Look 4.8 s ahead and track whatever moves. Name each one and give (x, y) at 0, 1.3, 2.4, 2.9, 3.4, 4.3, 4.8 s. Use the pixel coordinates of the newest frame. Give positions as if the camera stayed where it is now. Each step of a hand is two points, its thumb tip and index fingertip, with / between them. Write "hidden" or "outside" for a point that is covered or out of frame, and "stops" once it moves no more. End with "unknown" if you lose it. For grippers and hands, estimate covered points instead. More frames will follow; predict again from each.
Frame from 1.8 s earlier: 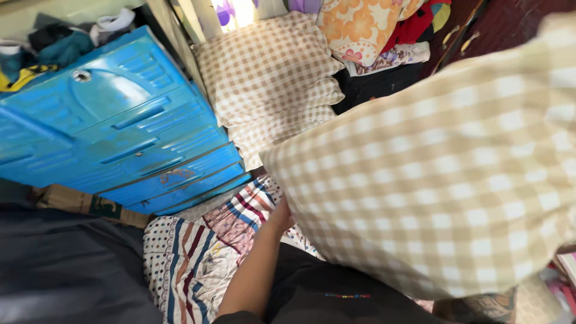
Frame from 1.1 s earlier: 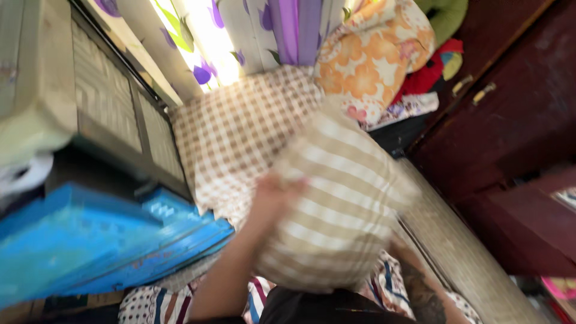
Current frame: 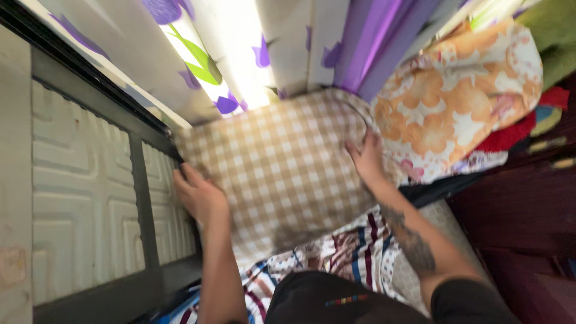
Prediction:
beige checkered pillow: (279, 171) (261, 264) hidden hidden hidden hidden hidden
left hand: (208, 174)/(181, 160) outside outside outside outside outside outside
right hand: (347, 141)/(364, 125) outside outside outside outside outside unknown

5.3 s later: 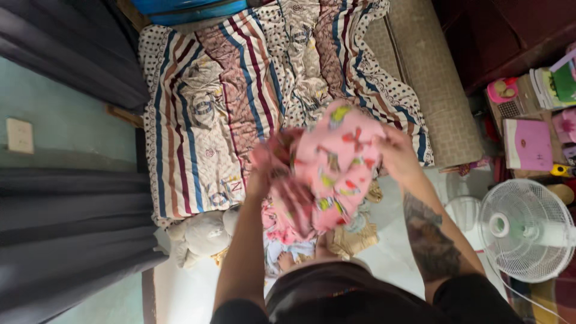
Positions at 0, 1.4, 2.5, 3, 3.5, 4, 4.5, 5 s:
pink cartoon-print blanket: (317, 171) (306, 210) (386, 211) (341, 223) (323, 242) (347, 244) (339, 245) (330, 257)
left hand: (272, 160)/(281, 164) (273, 203)/(275, 201) (395, 254)/(393, 237) (344, 271)/(340, 263) outside/(407, 310) outside outside outside
right hand: (368, 140)/(366, 133) (381, 222)/(380, 209) (569, 253)/(569, 244) (465, 223)/(468, 210) (430, 319)/(427, 290) (478, 298)/(467, 303) outside outside/(394, 287)

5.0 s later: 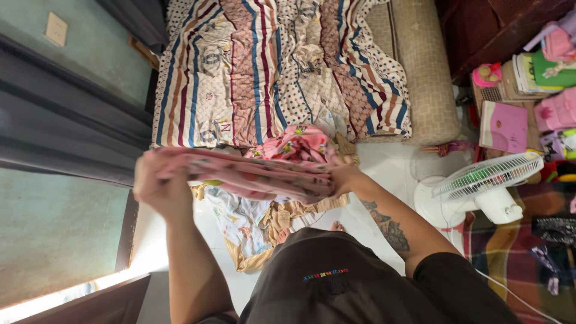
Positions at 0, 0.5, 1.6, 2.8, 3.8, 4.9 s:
pink cartoon-print blanket: (279, 164) (291, 166) (284, 163) (273, 158) (288, 201) (310, 201)
left hand: (183, 158)/(184, 160) (231, 151)/(233, 153) (309, 162)/(311, 155) (100, 124)/(110, 129) (231, 208)/(232, 211) (176, 139)/(159, 128)
right hand: (336, 200)/(317, 169) (343, 172)/(342, 164) (325, 169)/(327, 161) (378, 173)/(383, 157) (396, 243)/(387, 234) (443, 213)/(440, 204)

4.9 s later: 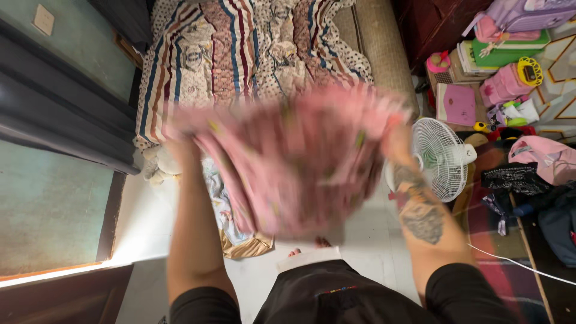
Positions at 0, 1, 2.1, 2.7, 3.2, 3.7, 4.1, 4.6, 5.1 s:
pink cartoon-print blanket: (290, 157) (287, 81) (285, 109) (287, 137) (268, 73) (253, 41) (256, 56) (260, 82) outside
left hand: (167, 88)/(151, 81) (174, 107)/(158, 105) (260, 162)/(254, 159) (238, 135)/(235, 135) (227, 74)/(227, 79) (208, 36)/(210, 44) (219, 70)/(218, 78) (200, 98)/(208, 108) outside
right hand: (409, 172)/(406, 165) (406, 97)/(406, 89) (333, 155)/(326, 148) (339, 106)/(325, 114) (323, 33)/(304, 50) (295, 18)/(290, 23) (303, 38)/(302, 40) (327, 61)/(322, 71) outside

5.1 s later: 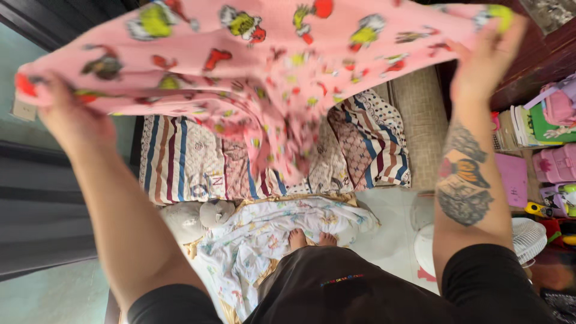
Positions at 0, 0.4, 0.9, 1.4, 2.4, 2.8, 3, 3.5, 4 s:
pink cartoon-print blanket: (279, 76) (292, 112) (288, 153) (284, 119) (313, 189) (314, 151) (318, 80) (303, 114) (304, 130)
left hand: (53, 75)/(58, 64) (151, 166)/(149, 173) (221, 219)/(216, 220) (299, 162)/(302, 145) (170, 165)/(153, 156) (197, 69)/(190, 63) (157, 32)/(141, 16) (252, 191)/(254, 188) (268, 193)/(267, 191)
right hand: (487, 27)/(489, 24) (433, 132)/(448, 135) (388, 199)/(395, 194) (317, 162)/(313, 158) (486, 135)/(500, 133) (430, 44)/(435, 44) outside/(499, 5) (364, 176)/(363, 171) (353, 186)/(353, 182)

